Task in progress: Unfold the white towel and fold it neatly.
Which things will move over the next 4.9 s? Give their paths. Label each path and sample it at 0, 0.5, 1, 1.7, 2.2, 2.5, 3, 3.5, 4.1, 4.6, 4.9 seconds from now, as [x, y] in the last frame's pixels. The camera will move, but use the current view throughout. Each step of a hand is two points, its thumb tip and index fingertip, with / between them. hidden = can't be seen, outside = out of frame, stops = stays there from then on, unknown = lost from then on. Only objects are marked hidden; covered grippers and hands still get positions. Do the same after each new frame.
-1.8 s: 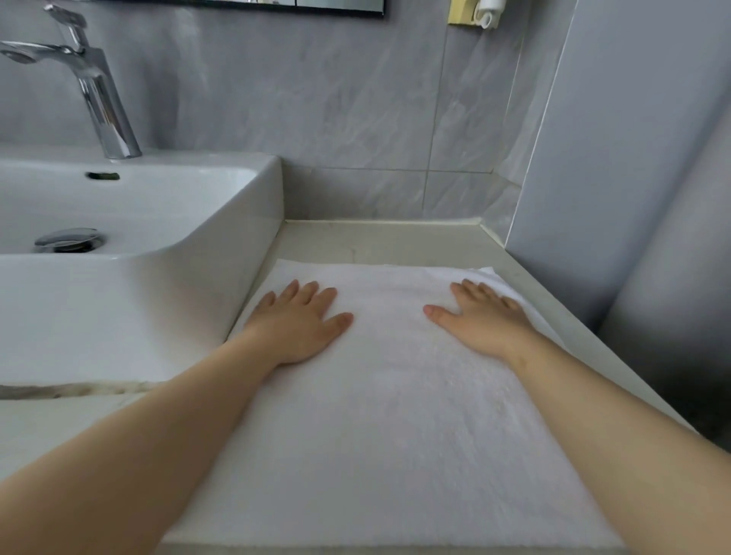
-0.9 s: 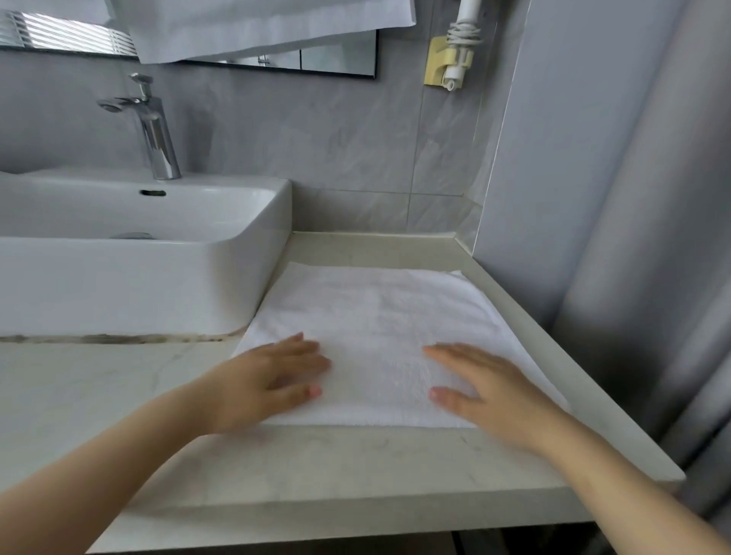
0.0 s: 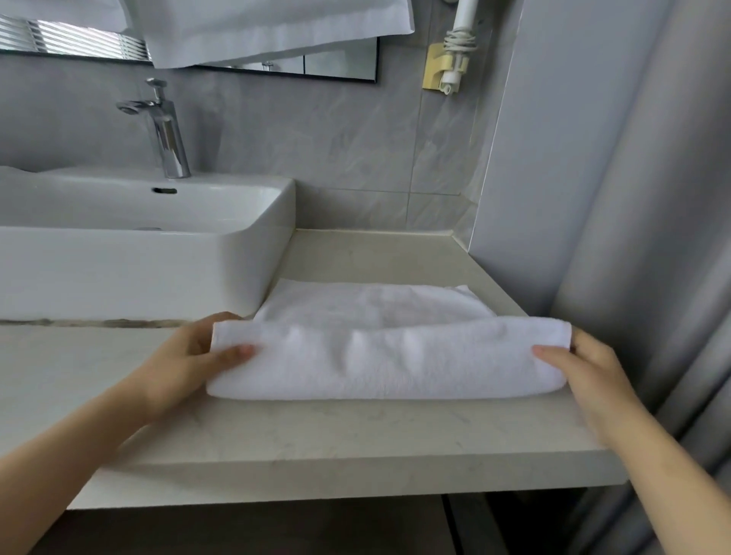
plain white towel: [386, 349] [393, 355] [405, 322] [402, 334] [395, 336] [395, 337] [395, 337] [400, 334] [397, 322] [388, 324] [385, 323]
left hand: [256, 357]/[263, 343] [251, 334]/[265, 342] [288, 267]/[290, 272] [288, 281]/[286, 278] [292, 286]/[299, 281] [284, 289]/[301, 282] [287, 290]/[298, 288] [340, 289]/[342, 268] [276, 283]/[289, 270] [369, 312]/[370, 289] [365, 310]/[368, 288]
right hand: [529, 347]/[524, 336] [531, 313]/[524, 311] [513, 273]/[505, 271] [489, 285]/[493, 282] [479, 294]/[477, 294] [474, 295]/[474, 299] [475, 289]/[480, 295] [488, 290]/[499, 288] [494, 270]/[491, 272] [386, 310]/[386, 288] [388, 307]/[393, 283]

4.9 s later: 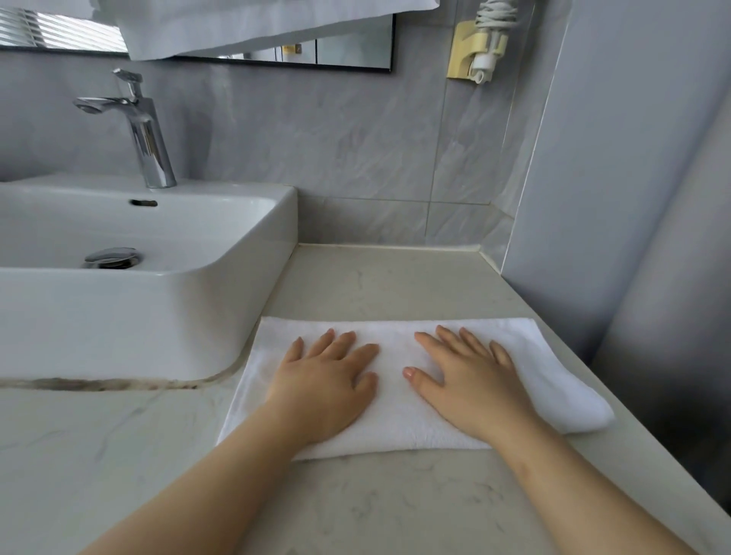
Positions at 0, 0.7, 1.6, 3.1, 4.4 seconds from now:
plain white towel: [400, 381] [403, 386] [419, 328] [393, 264] [390, 256]
left hand: [372, 366]/[377, 332] [301, 379]/[288, 371] [308, 299]/[305, 278] [311, 255]/[313, 242] [364, 279]/[356, 263]
right hand: [403, 363]/[410, 325] [508, 379]/[506, 379] [522, 322]/[539, 308] [473, 270]/[472, 259] [417, 284]/[428, 266]

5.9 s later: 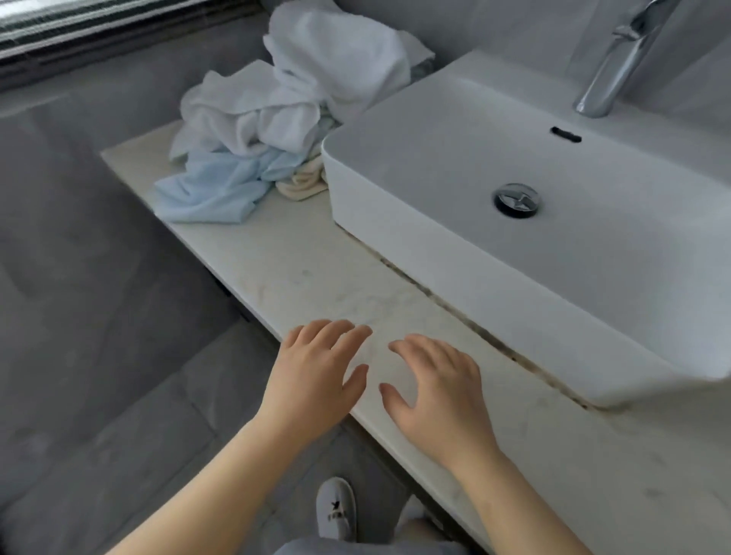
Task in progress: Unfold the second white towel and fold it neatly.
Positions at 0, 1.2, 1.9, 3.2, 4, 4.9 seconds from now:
white towel with gold lettering: [263, 109] [263, 109] [263, 109] [228, 107] [362, 286] [493, 422]
left hand: [359, 373]/[362, 335] [223, 168]/[227, 146] [279, 154]/[264, 97] [196, 74]/[187, 61] [356, 223]/[363, 232] [550, 413]/[537, 370]
right hand: [377, 380]/[386, 340] [239, 180]/[252, 161] [275, 151]/[288, 107] [222, 118]/[240, 69] [382, 288]/[397, 264] [594, 440]/[592, 455]

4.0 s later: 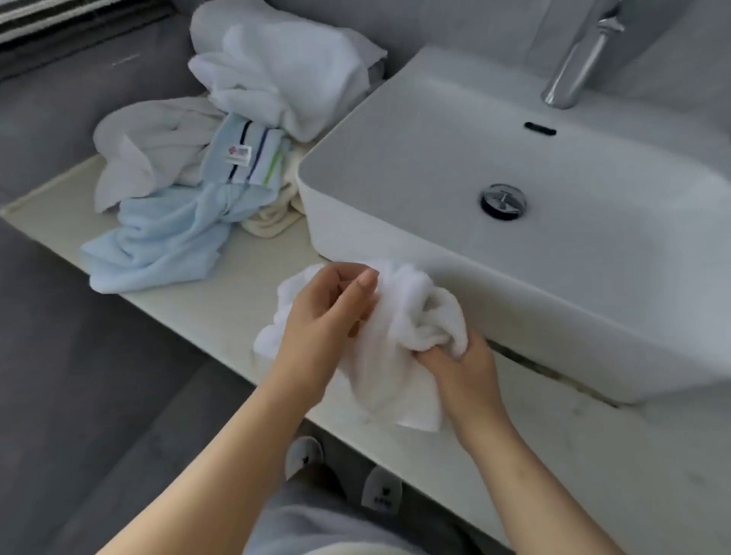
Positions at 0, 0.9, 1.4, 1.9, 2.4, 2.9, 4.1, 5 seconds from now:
white towel with gold lettering: [383, 338] [548, 455] outside outside outside outside outside outside
left hand: [377, 279]/[380, 282] [621, 445]/[580, 389] outside outside outside outside outside outside
right hand: [405, 335]/[413, 302] [649, 449]/[650, 466] outside outside outside outside outside outside

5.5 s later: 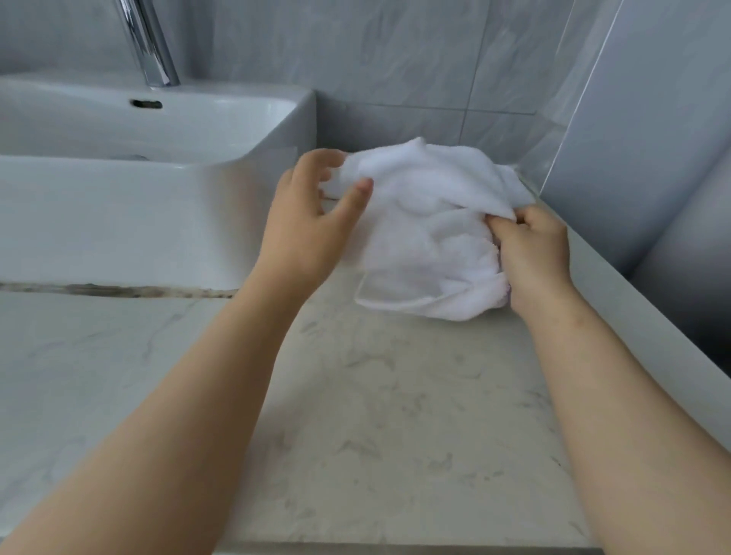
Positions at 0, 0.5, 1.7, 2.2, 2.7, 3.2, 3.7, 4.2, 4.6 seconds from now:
white towel with gold lettering: [428, 229] [424, 233] [445, 237] [455, 270] [448, 301] [434, 330] [421, 315] [411, 337] [403, 341]
left hand: [364, 178]/[346, 156] [386, 184]/[347, 156] [383, 210]/[323, 256] [448, 297]/[411, 321] [403, 243]/[364, 273] [358, 255]/[362, 246] [335, 236]/[327, 229] [363, 204]/[363, 206] [377, 246]/[373, 267]
right hand: [488, 210]/[490, 228] [495, 239]/[472, 238] unknown

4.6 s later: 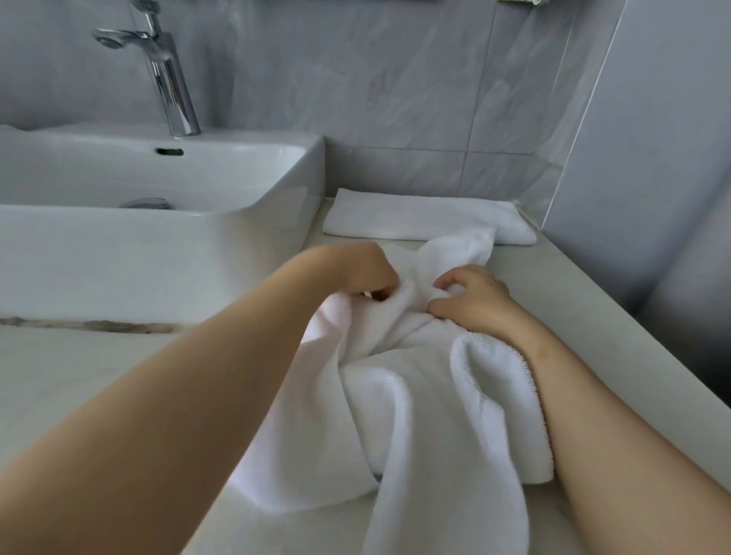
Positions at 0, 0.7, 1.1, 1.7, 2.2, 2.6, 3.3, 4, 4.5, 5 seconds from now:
white towel with gold lettering: [405, 378] [410, 366] [413, 290] [412, 309] [413, 305] [427, 301] [423, 315] [414, 330] stops
left hand: [380, 283]/[375, 304] [367, 258]/[359, 275] [323, 171]/[327, 153] [355, 254]/[355, 237] [351, 231]/[327, 215] [384, 232]/[375, 220] [363, 290]/[347, 296] [307, 277]/[320, 258] [368, 292]/[370, 255] [294, 278]/[322, 271]
right hand: [423, 305]/[427, 288] [436, 277]/[431, 266] [487, 196]/[483, 184] [451, 252]/[459, 231] [465, 247]/[468, 232] [470, 258]/[484, 233] [482, 292]/[511, 299] [467, 272]/[462, 271] [457, 302]/[457, 280] [509, 289]/[532, 329]

